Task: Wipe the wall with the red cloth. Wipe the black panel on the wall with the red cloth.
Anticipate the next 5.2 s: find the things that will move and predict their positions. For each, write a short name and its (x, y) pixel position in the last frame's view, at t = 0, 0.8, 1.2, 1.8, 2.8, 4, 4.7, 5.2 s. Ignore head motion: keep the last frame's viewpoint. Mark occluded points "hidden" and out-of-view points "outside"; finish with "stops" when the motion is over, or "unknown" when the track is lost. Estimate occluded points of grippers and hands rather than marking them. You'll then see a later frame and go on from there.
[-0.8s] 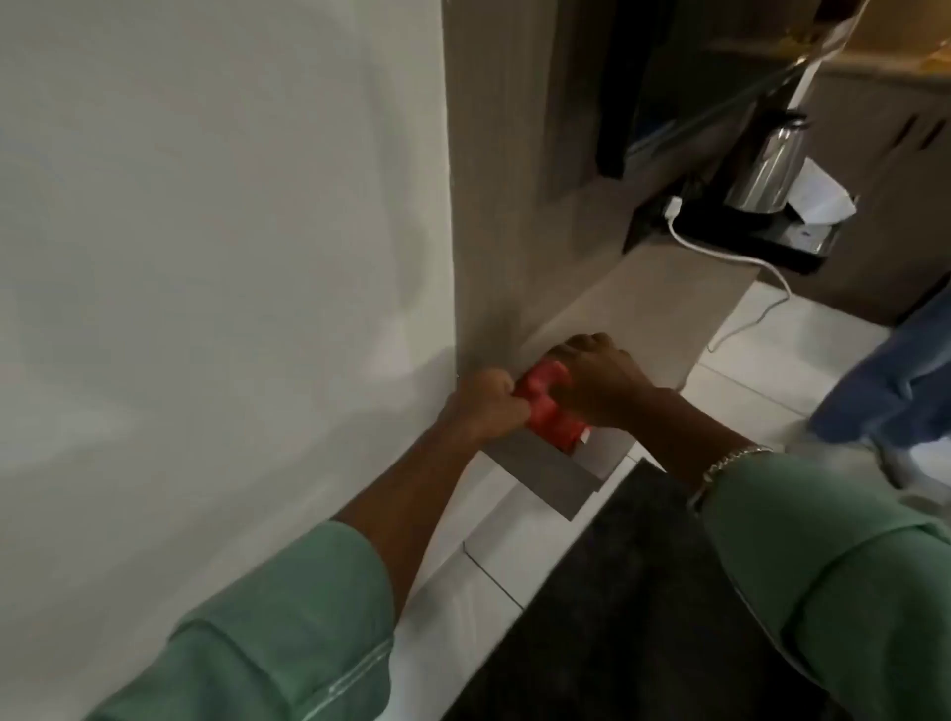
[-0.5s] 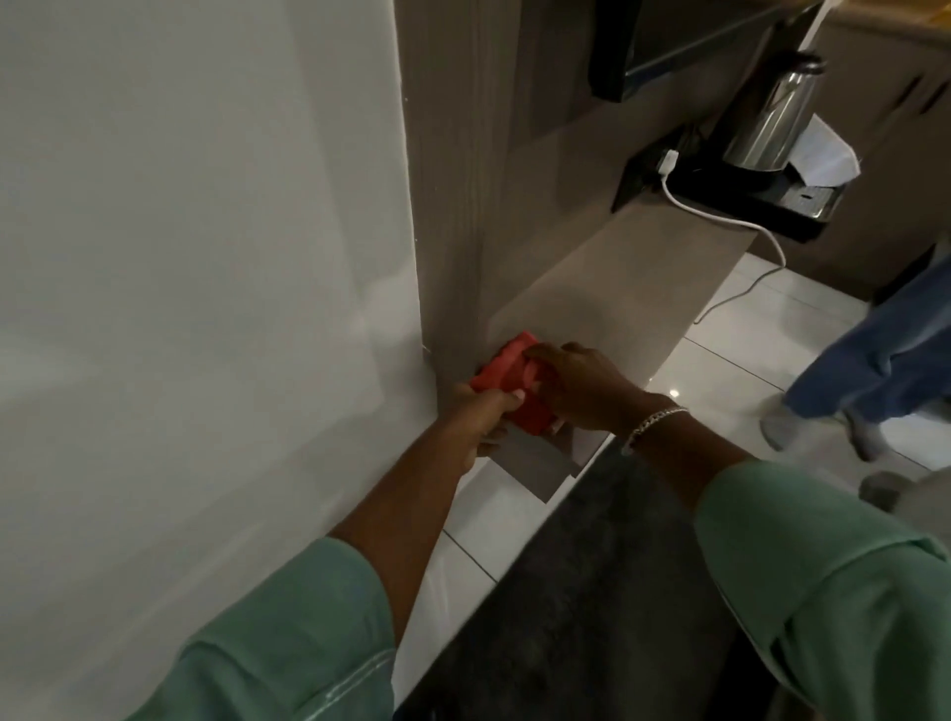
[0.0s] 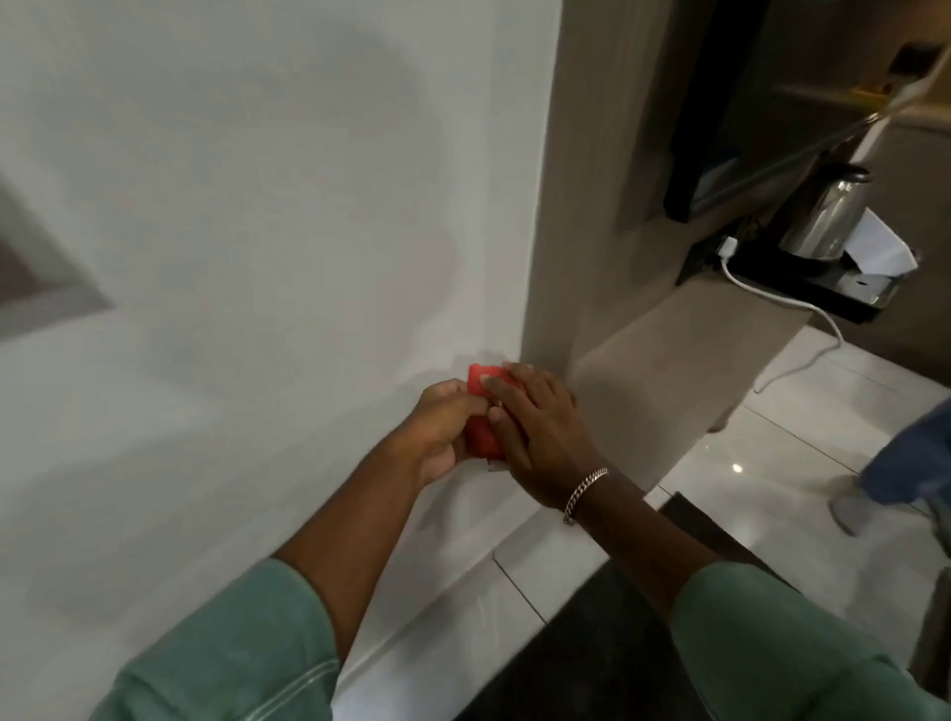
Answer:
red cloth: (484, 410) hidden hidden hidden hidden hidden hidden outside

